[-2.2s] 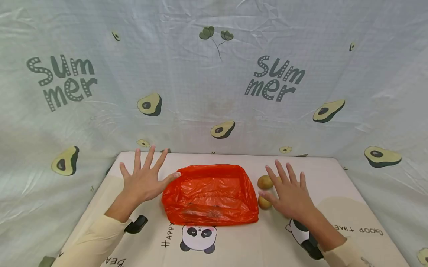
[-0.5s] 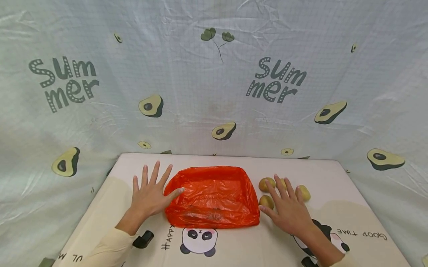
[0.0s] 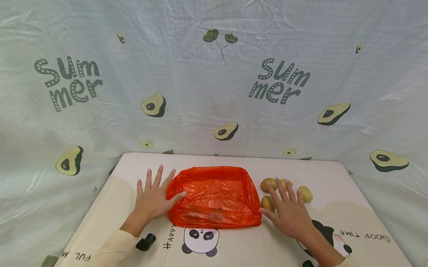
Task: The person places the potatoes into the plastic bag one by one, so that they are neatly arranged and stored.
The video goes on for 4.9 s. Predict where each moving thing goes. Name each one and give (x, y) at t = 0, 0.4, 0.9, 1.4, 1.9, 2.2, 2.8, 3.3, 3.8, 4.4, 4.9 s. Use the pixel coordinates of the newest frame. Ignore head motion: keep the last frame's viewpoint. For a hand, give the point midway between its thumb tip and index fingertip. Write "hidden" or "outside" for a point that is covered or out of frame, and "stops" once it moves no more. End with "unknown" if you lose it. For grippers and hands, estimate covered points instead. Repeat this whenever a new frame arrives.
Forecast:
left hand: (175, 182) (176, 183) (177, 184) (176, 185) (176, 185) (174, 185) (169, 185) (171, 187) (171, 189) stops

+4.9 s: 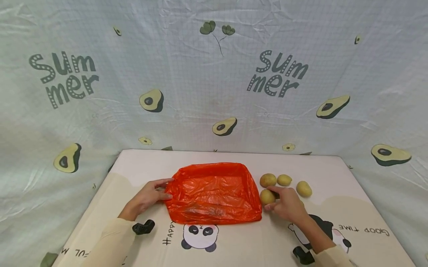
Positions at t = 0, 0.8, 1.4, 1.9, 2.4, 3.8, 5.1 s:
small round yellow potato: (267, 197) (263, 194) (258, 192) (254, 190) (249, 189) (234, 186) (221, 183)
right hand: (263, 199) (258, 195) (254, 193) (249, 191) (244, 189) (229, 187) (217, 185)

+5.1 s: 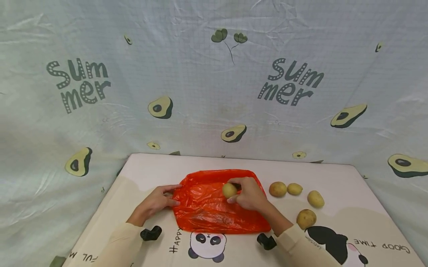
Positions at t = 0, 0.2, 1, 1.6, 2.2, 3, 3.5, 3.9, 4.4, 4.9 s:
small round yellow potato: (229, 191) (228, 190) (221, 190) (216, 191) (213, 189) (209, 187) (208, 185) (207, 186) (205, 186) (202, 186)
right hand: (225, 192) (223, 191) (216, 190) (210, 191) (208, 190) (204, 188) (203, 187) (202, 186) (199, 186) (197, 187)

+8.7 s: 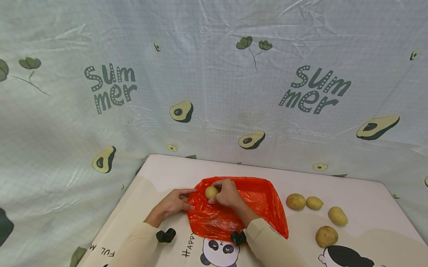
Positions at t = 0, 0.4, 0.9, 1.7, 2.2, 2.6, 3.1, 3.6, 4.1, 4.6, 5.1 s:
right hand: (207, 193) (207, 193) (207, 193) (208, 193) (211, 191) (216, 190) (223, 189) (231, 187) (239, 187) (244, 189) (254, 188)

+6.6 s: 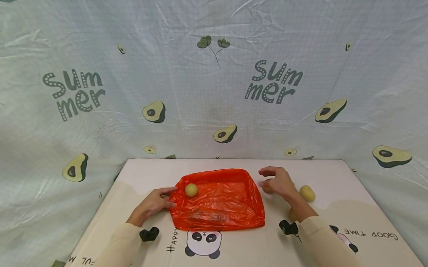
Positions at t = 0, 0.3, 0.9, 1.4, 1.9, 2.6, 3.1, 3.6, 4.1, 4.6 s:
oval brownish-yellow potato: (269, 187) (269, 187) (269, 187) (270, 185) (268, 185) (267, 182) (264, 180) (259, 181) (254, 181) (250, 181)
right hand: (257, 177) (262, 179) (267, 182) (266, 185) (264, 185) (263, 182) (260, 181) (255, 180) (251, 180) (247, 181)

